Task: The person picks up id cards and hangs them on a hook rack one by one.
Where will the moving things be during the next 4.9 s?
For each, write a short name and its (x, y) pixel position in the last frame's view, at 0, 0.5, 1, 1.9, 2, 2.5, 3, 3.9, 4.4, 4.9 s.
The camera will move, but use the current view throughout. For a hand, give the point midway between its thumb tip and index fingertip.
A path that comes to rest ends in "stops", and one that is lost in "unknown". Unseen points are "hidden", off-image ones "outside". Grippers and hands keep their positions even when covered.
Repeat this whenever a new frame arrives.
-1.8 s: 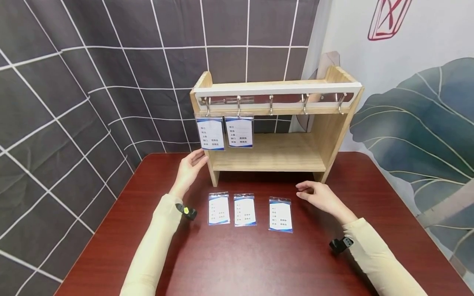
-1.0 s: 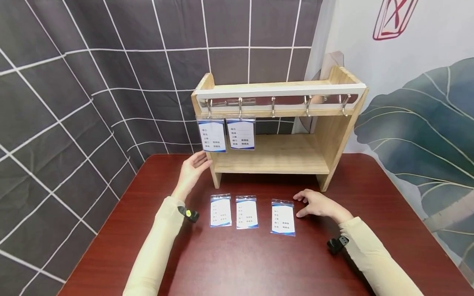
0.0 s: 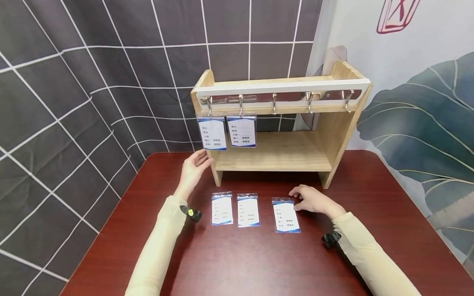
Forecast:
blue and white ID card: (286, 215) (286, 216) (285, 217) (285, 216) (284, 215) (284, 215) (284, 214) (284, 208) (283, 202) (285, 189)
right hand: (296, 205) (294, 207) (296, 209) (295, 209) (295, 207) (295, 207) (295, 204) (294, 196) (293, 188) (295, 173)

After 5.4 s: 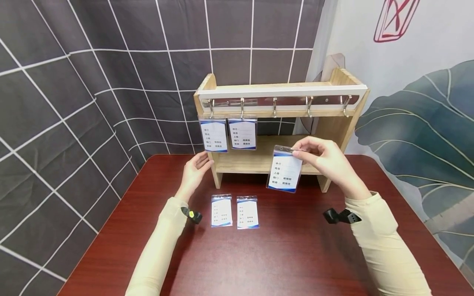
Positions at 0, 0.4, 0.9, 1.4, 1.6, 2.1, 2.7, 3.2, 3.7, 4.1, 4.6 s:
blue and white ID card: (285, 169) (281, 157) (279, 145) (274, 138) stops
right hand: (297, 152) (292, 138) (288, 125) (284, 119) (284, 118) (283, 117) stops

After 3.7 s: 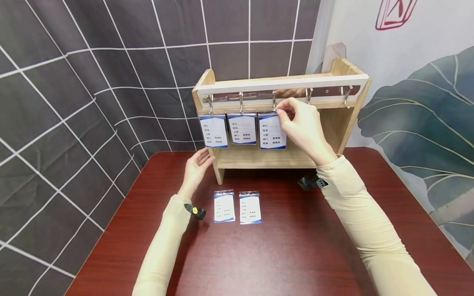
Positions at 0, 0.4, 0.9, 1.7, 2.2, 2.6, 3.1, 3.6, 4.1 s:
right hand: (283, 109) (284, 109) (282, 108) (283, 109) (286, 106) (295, 111) (302, 133) (304, 154) (291, 163)

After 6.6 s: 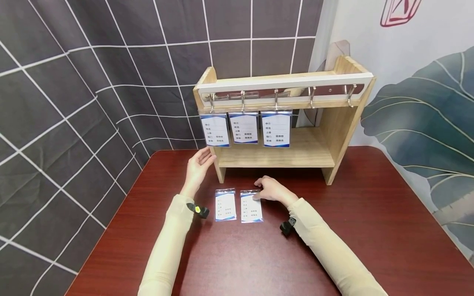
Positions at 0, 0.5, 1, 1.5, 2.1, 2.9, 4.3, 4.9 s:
blue and white ID card: (251, 206) (251, 206) (252, 207) (255, 207) (255, 208) (256, 206) (258, 166) (262, 163)
right hand: (258, 193) (258, 194) (259, 197) (262, 196) (261, 197) (261, 194) (265, 151) (269, 147)

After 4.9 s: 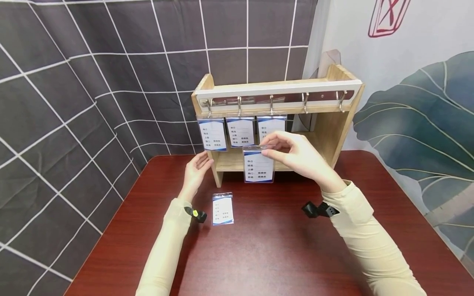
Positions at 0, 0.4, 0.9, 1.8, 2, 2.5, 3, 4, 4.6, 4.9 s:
blue and white ID card: (258, 164) (268, 157) (283, 149) (301, 139) (303, 137) (305, 136) (303, 134) stops
right hand: (265, 149) (277, 142) (293, 133) (313, 122) (315, 120) (317, 117) (315, 114) stops

